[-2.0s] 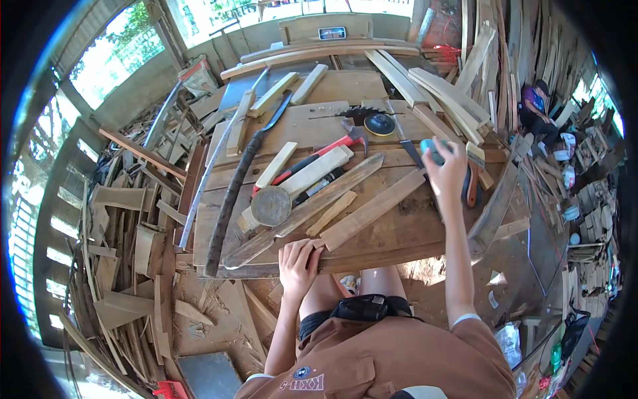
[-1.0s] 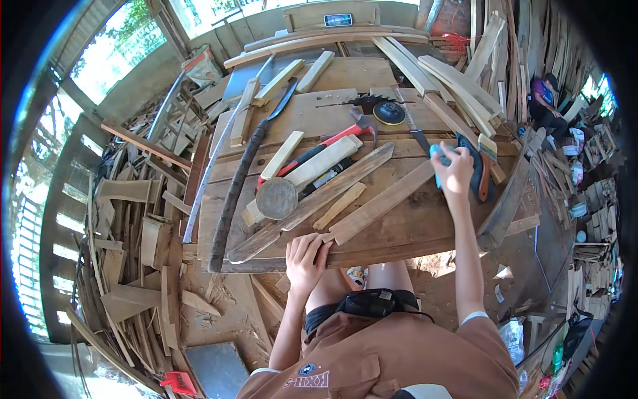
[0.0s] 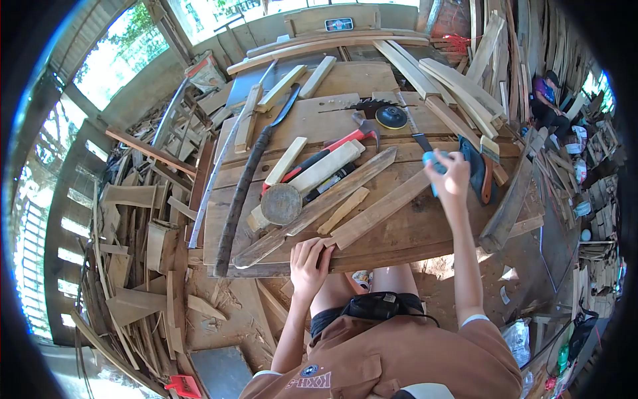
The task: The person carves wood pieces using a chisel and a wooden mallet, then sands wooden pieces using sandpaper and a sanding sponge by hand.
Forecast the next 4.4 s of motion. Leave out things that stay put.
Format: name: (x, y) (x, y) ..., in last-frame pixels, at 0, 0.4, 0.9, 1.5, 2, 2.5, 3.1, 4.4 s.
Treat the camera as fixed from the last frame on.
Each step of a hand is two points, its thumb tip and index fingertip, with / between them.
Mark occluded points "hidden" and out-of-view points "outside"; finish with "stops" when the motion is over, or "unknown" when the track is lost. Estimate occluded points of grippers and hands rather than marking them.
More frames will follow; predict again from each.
blue sanding sponge: (434, 168) (353, 205) (405, 183) (327, 223) (425, 159) (380, 186) (363, 191) (363, 190)
flat brown wooden plank with notched end: (382, 209) (395, 199) (377, 213) (388, 204) (380, 210) (369, 217) (367, 211) (367, 211)
left hand: (330, 248)/(325, 241) (329, 249)/(324, 240) (330, 247)/(325, 239) (326, 249)/(323, 240) (331, 247)/(326, 239) (326, 253)/(323, 248) (321, 284)/(329, 246) outside/(479, 388)
right hand: (430, 164)/(437, 151) (351, 215)/(352, 195) (399, 182)/(406, 165) (323, 234)/(322, 211) (418, 155)/(426, 143) (375, 193)/(377, 168) (355, 199)/(355, 177) (355, 198)/(355, 176)

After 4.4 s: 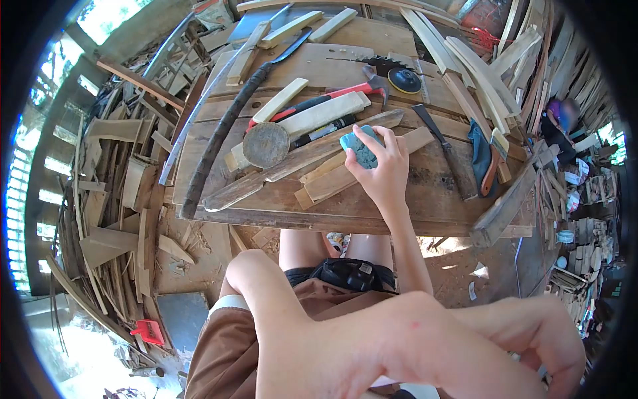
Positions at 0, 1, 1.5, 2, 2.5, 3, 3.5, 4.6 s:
left hand: outside outside outside outside outside outside outside (377, 231)/(398, 192)

